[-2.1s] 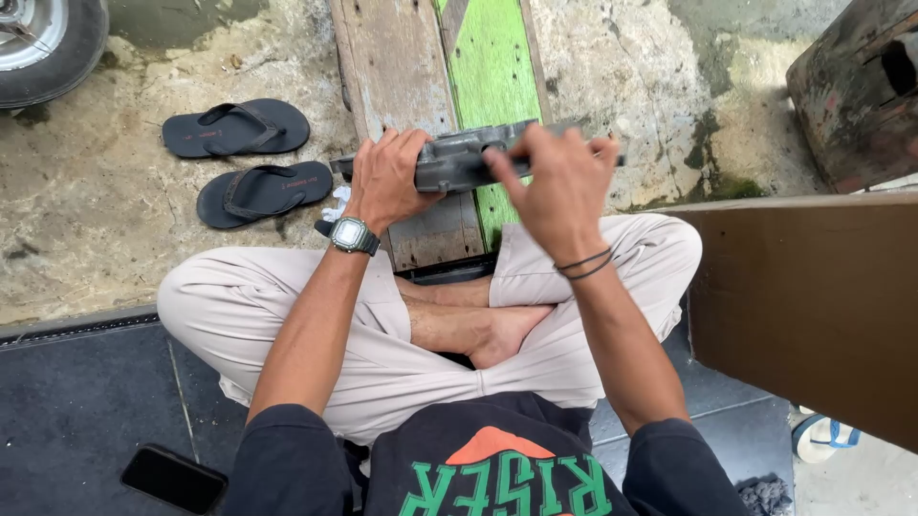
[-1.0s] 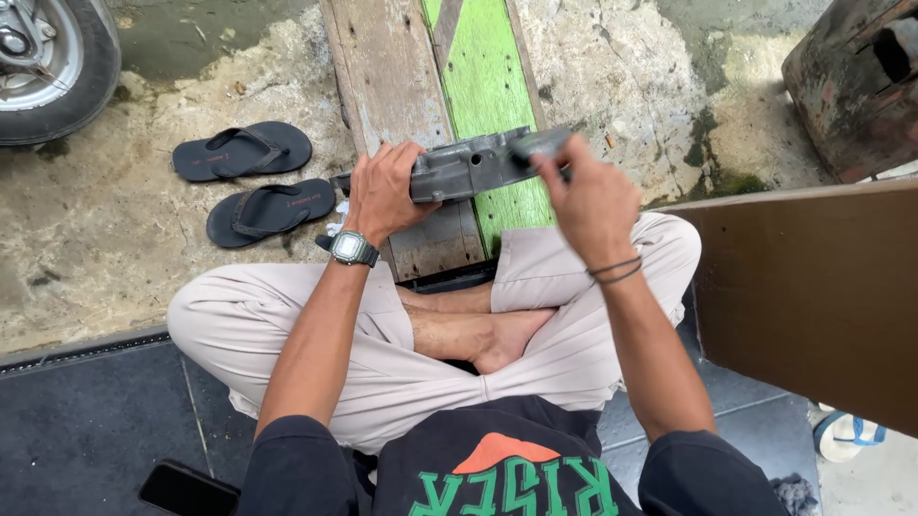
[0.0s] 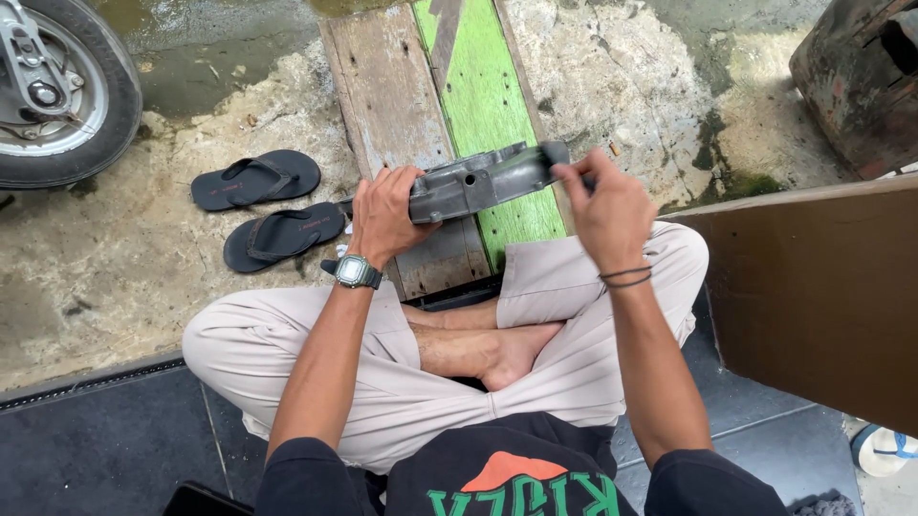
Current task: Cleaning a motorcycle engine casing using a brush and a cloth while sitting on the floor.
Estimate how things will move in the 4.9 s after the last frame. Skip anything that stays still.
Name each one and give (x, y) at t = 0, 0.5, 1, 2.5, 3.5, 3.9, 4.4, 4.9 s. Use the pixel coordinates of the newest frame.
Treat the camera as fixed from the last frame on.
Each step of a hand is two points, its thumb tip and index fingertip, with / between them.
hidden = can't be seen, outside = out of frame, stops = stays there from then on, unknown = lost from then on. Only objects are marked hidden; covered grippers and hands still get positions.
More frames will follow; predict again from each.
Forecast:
grey metal engine casing: (470, 188) (468, 188) (471, 183) (459, 158) (454, 156) (454, 179) stops
small black brush: (582, 176) (563, 192) (591, 176) (508, 184) (491, 190) (497, 202) (574, 195) (550, 189)
left hand: (442, 218)/(422, 182) (440, 217)/(421, 181) (443, 213)/(421, 183) (419, 199)/(396, 170) (415, 198)/(393, 171) (419, 212)/(401, 179) (429, 214)/(412, 158) (441, 207)/(428, 163)
right hand: (554, 168)/(573, 179) (538, 185)/(560, 192) (570, 169)/(585, 181) (484, 191)/(503, 174) (468, 191)/(472, 187) (473, 201)/(481, 196) (575, 210)/(569, 196) (551, 197)/(544, 186)

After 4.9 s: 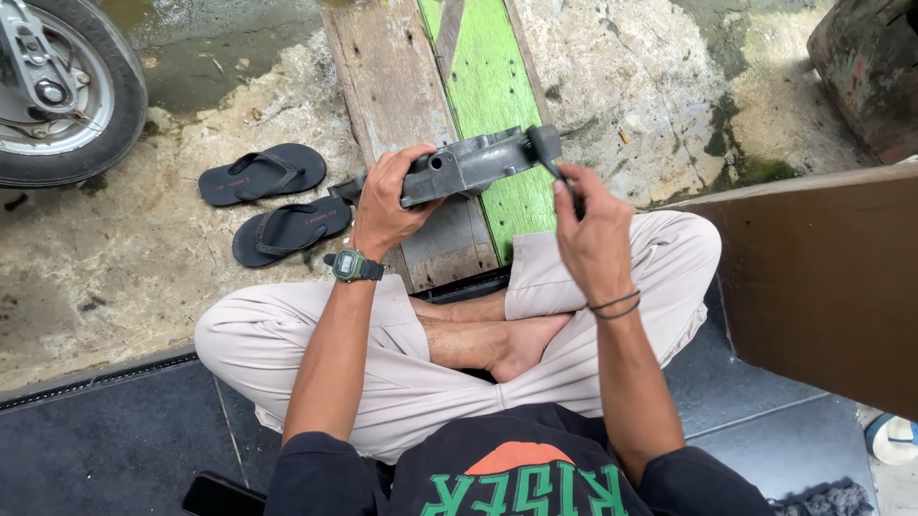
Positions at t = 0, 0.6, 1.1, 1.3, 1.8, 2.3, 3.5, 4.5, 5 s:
small black brush: (561, 176) (544, 184) (581, 151) (542, 163) (560, 146) (548, 159) (571, 169) (571, 157) (573, 169)
white cloth: hidden hidden (355, 231) (355, 231) (355, 231) (355, 231) (355, 231) (360, 227) (267, 213)
left hand: (449, 197)/(436, 152) (444, 194)/(435, 150) (447, 194)/(435, 151) (448, 194)/(436, 152) (448, 193)/(436, 151) (446, 199)/(435, 150) (300, 157)/(304, 143) (299, 211)/(295, 210) (279, 225)/(261, 225)
right hand: (562, 185)/(555, 174) (533, 185)/(542, 186) (569, 147)/(572, 153) (521, 168)/(529, 166) (522, 148)/(553, 147) (532, 148)/(547, 158) (561, 168)/(566, 171) (568, 150)/(568, 152) (572, 163)/(572, 165)

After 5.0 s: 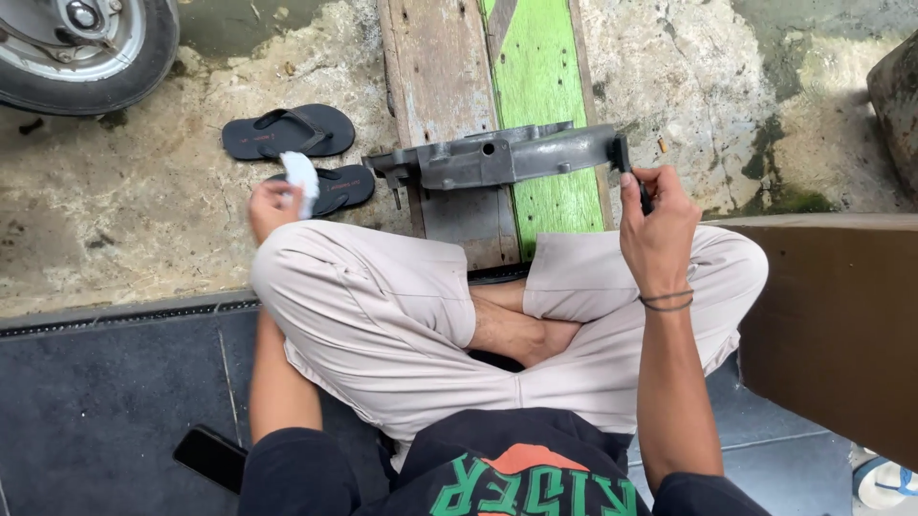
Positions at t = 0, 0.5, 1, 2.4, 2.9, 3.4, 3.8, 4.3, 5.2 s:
small black brush: (634, 181) (630, 189) (635, 190) (622, 193) (635, 180) (612, 193) (610, 189) (639, 165) (644, 156)
white cloth: (298, 179) (398, 122) (445, 134) (476, 145) stops
left hand: (307, 192)/(290, 190) (394, 142)/(394, 132) (466, 174)/(474, 150) (500, 193)/(457, 165) (492, 194)/(476, 144) stops
right hand: (634, 175)/(633, 176) (630, 193)/(629, 183) (639, 206)/(635, 182) (621, 205)/(619, 181) (638, 191)/(632, 173) (611, 201)/(606, 180) (608, 198)/(603, 179) (640, 179)/(635, 164) (648, 160)/(638, 154)

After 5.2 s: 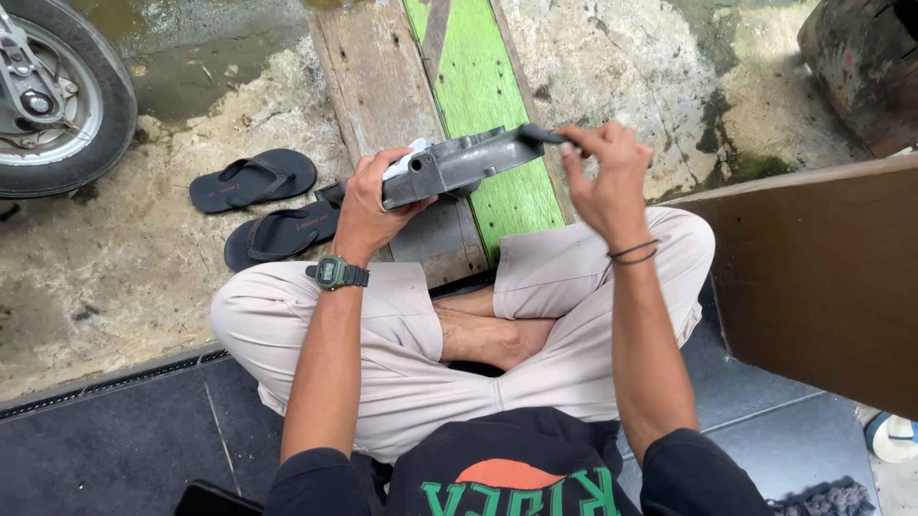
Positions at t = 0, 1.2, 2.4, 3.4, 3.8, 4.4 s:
small black brush: (565, 140) (554, 152) (574, 142) (516, 150) (488, 167) (495, 161)
right hand: (569, 144)/(560, 139) (530, 150)/(549, 152) (550, 140)/(570, 144) (474, 160)/(510, 148) (459, 180)/(484, 169) (465, 169)/(495, 160)

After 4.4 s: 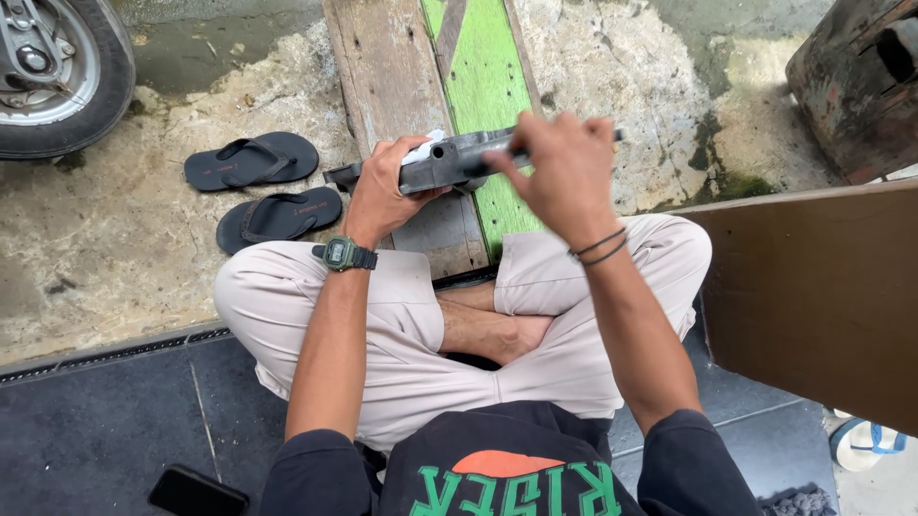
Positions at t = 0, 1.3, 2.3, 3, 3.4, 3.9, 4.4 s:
small black brush: (516, 152) (561, 142) (568, 167) (567, 171) (574, 170) (554, 176) (572, 171)
right hand: (486, 158)/(516, 151) (529, 142)/(555, 144) (548, 156)/(567, 168) (552, 162)/(559, 176) (564, 155)/(569, 174) (540, 167)/(550, 183) (560, 159)/(565, 172)

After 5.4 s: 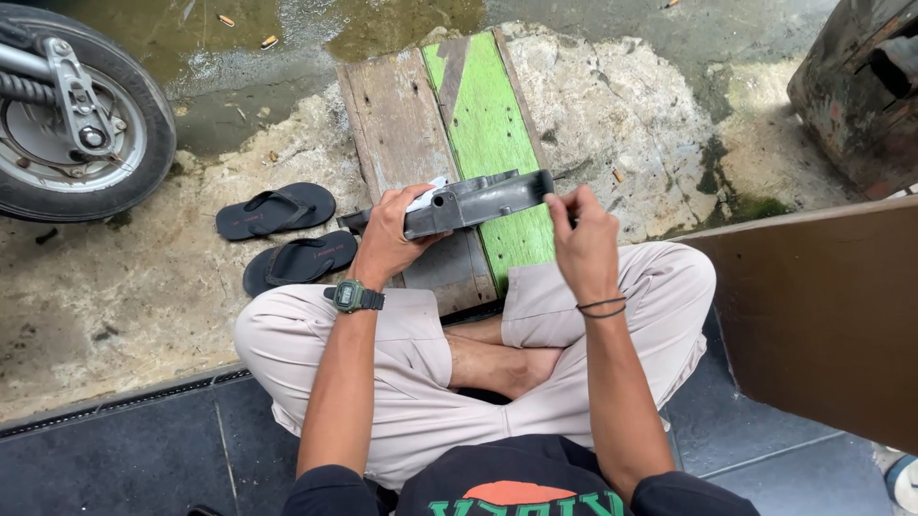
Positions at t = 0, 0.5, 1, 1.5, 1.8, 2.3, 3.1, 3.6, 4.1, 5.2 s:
small black brush: (564, 208) (549, 217) (565, 210) (552, 218) (563, 210) (539, 221) (562, 209) (542, 219) (553, 218) (548, 226)
right hand: (549, 197)/(556, 211) (532, 209)/(540, 220) (550, 199)/(557, 214) (536, 209)/(545, 220) (547, 201)/(554, 214) (520, 211)/(531, 224) (547, 201)/(555, 214) (524, 211)/(534, 220) (536, 206)/(544, 217) (545, 228)/(544, 224)

